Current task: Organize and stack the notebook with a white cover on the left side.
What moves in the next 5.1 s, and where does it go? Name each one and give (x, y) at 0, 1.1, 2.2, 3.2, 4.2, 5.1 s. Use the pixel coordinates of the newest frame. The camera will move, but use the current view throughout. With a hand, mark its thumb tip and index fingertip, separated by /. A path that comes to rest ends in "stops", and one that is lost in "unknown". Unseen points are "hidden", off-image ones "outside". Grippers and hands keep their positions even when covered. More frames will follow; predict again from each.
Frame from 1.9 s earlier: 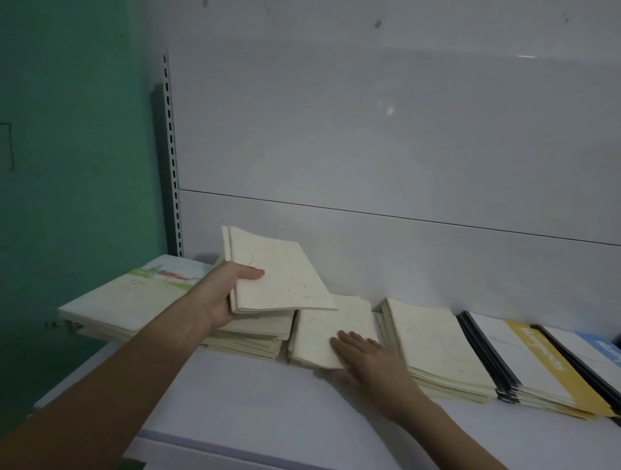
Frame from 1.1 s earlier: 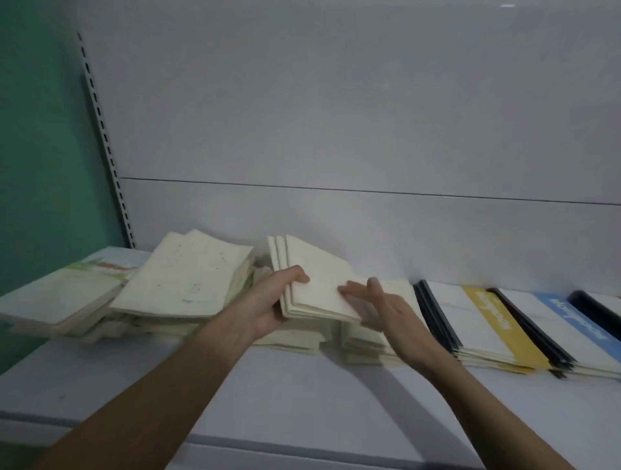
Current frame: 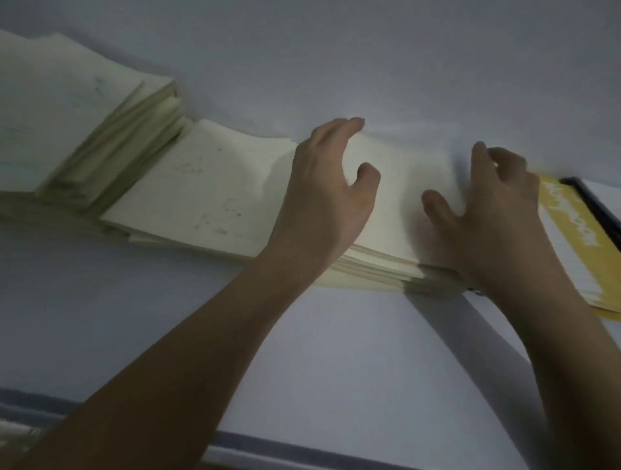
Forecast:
cream notebook: (213, 189) (179, 113) (48, 32) hidden hidden hidden
cream notebook: hidden (150, 206) (208, 162) (93, 83) outside hidden
cream notebook: hidden hidden hidden (194, 195) (242, 111) (413, 160)
left hand: (361, 163)/(360, 120) (93, 36)/(130, 107) outside (10, 64)/(34, 46) outside (365, 126)/(354, 121)
right hand: (432, 194)/(476, 145) (187, 133)/(151, 89) (178, 205)/(197, 185) (212, 211)/(231, 183) (300, 82)/(281, 138) (474, 196)/(455, 207)

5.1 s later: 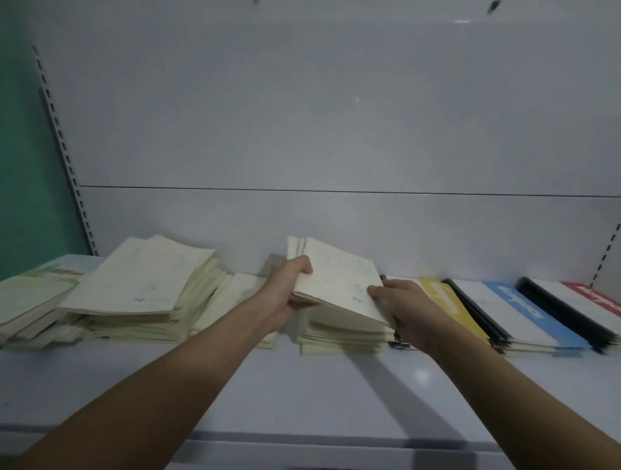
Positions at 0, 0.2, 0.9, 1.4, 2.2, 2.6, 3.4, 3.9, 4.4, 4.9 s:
cream notebook: (340, 279) (351, 289) (352, 294) (352, 294) (352, 294) (352, 294) (352, 294) (352, 294) (352, 294) hidden
cream notebook: (231, 302) (231, 302) (231, 302) (231, 304) (199, 238) (150, 259) hidden hidden hidden hidden
cream notebook: hidden hidden hidden hidden (223, 313) (230, 308) (175, 266) (159, 261) hidden hidden
cream notebook: hidden hidden hidden hidden hidden hidden (201, 327) (207, 309) (186, 259) (338, 272)
left hand: (315, 269)/(312, 266) (327, 288)/(322, 284) (221, 323)/(228, 302) (189, 338)/(199, 339) (182, 248)/(191, 230) (132, 263)/(145, 248) (157, 263)/(166, 256) (136, 263)/(147, 253) (200, 248)/(209, 248) (310, 267)/(311, 263)
right hand: (368, 291)/(366, 298) (385, 300)/(377, 294) (257, 298)/(253, 288) (214, 325)/(232, 333) (236, 299)/(276, 258) (191, 344)/(220, 320) (204, 256)/(202, 252) (239, 287)/(237, 309) (194, 293)/(193, 271) (369, 282)/(366, 277)

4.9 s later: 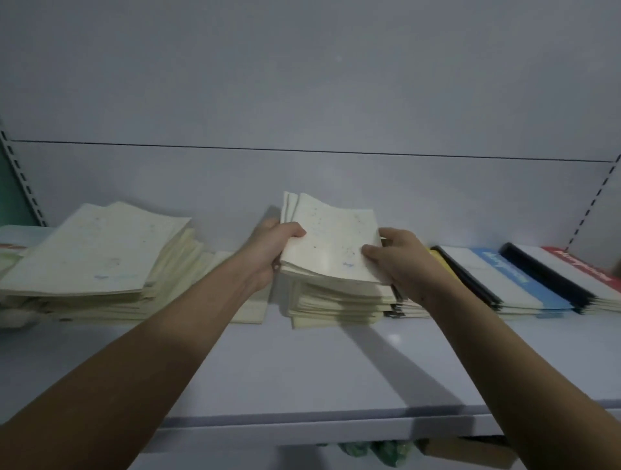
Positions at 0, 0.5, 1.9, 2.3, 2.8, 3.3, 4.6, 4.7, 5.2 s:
cream notebook: (335, 240) (338, 256) (335, 259) (335, 259) (335, 259) (335, 259) hidden hidden hidden
cream notebook: (238, 291) (238, 291) (211, 247) (176, 201) (158, 209) (176, 203) hidden hidden hidden
cream notebook: hidden hidden (178, 296) (178, 296) (198, 257) (155, 219) (341, 251) stops
left hand: (303, 235)/(302, 231) (315, 256)/(317, 251) (201, 219)/(218, 244) (146, 224)/(161, 200) (122, 224)/(137, 193) (194, 225)/(204, 227) (323, 249)/(313, 231) (319, 239)/(309, 230) (93, 193)/(92, 184)
right hand: (366, 251)/(362, 245) (373, 265)/(372, 263) (182, 256)/(181, 261) (207, 291)/(226, 267) (238, 246)/(236, 267) (178, 241)/(176, 239) (357, 257)/(362, 252) (357, 255)/(362, 250) (97, 256)/(129, 217)

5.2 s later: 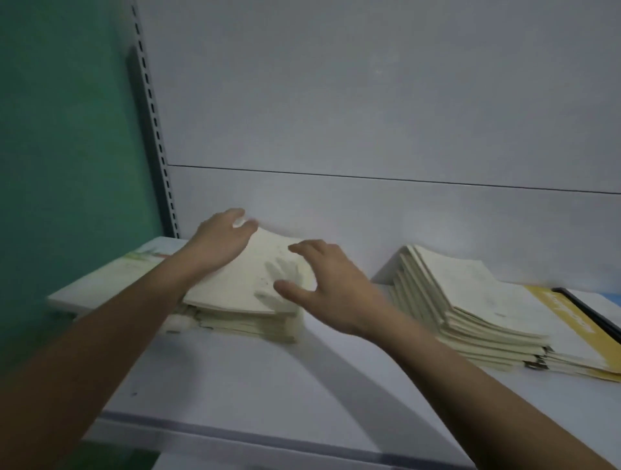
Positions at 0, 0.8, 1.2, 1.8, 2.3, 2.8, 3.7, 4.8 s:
cream notebook: (250, 274) (203, 242) (169, 242) (165, 245) hidden hidden hidden hidden
cream notebook: hidden (214, 256) (214, 256) (215, 250) (145, 259) (136, 255) hidden hidden
cream notebook: hidden hidden hidden hidden (217, 257) (219, 274) (285, 260) (355, 308)
left hand: (256, 219)/(246, 209) (190, 214)/(204, 241) (134, 242)/(146, 214) (125, 249)/(140, 226) (141, 262)/(150, 240) (112, 257)/(117, 233) (261, 251)/(270, 251) (352, 344)/(344, 316)
right hand: (276, 281)/(290, 243) (162, 253)/(177, 222) (180, 311)/(225, 231) (219, 247)/(227, 274) (152, 250)/(168, 239) (223, 318)/(225, 286) (316, 287)/(320, 279) (374, 329)/(381, 320)

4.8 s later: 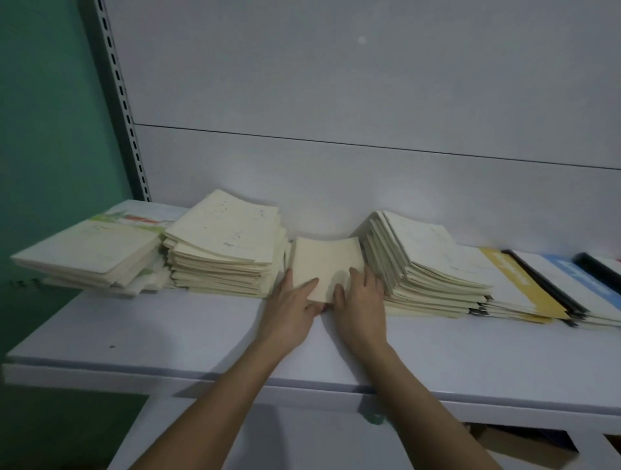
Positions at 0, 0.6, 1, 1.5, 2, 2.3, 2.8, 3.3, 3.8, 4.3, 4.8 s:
cream notebook: (228, 227) (228, 227) (228, 227) (241, 235) (193, 202) (173, 204) hidden hidden hidden hidden hidden
cream notebook: hidden hidden hidden hidden (204, 243) (217, 229) (134, 201) (134, 188) (158, 170) (231, 204) hidden
cream notebook: hidden hidden hidden hidden hidden hidden (183, 218) (208, 234) (201, 216) (253, 167) (335, 242)
left hand: (322, 298)/(316, 274) (309, 284)/(319, 261) (178, 209)/(182, 201) (156, 204)/(165, 221) (134, 213)/(146, 194) (112, 216)/(126, 199) (141, 191)/(161, 204) (123, 199)/(126, 187) (146, 181)/(148, 175) (214, 150)/(241, 183) (322, 232)/(318, 230)
right hand: (342, 284)/(350, 277) (340, 282)/(342, 263) (189, 243)/(217, 215) (219, 267)/(207, 247) (192, 266)/(227, 214) (225, 252)/(218, 252) (134, 235)/(129, 223) (201, 266)/(213, 246) (203, 216)/(205, 239) (264, 193)/(255, 171) (361, 262)/(372, 248)

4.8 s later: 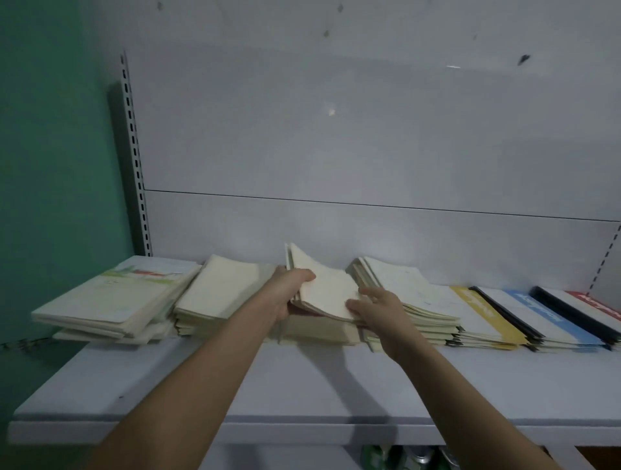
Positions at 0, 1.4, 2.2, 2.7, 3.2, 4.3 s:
cream notebook: (325, 286) (310, 304) (330, 307) stops
cream notebook: (228, 288) (228, 288) (228, 288) (223, 297) (197, 262) (156, 270)
left hand: (314, 278)/(310, 276) (311, 322)/(304, 300) (228, 262)/(228, 246) (193, 261)/(195, 267) (189, 255)/(199, 260) (162, 247)/(172, 256)
right hand: (348, 302)/(357, 290) (315, 332)/(325, 316) (241, 294)/(252, 277) (199, 335)/(221, 297) (178, 291)/(186, 251) (159, 275)/(167, 269)

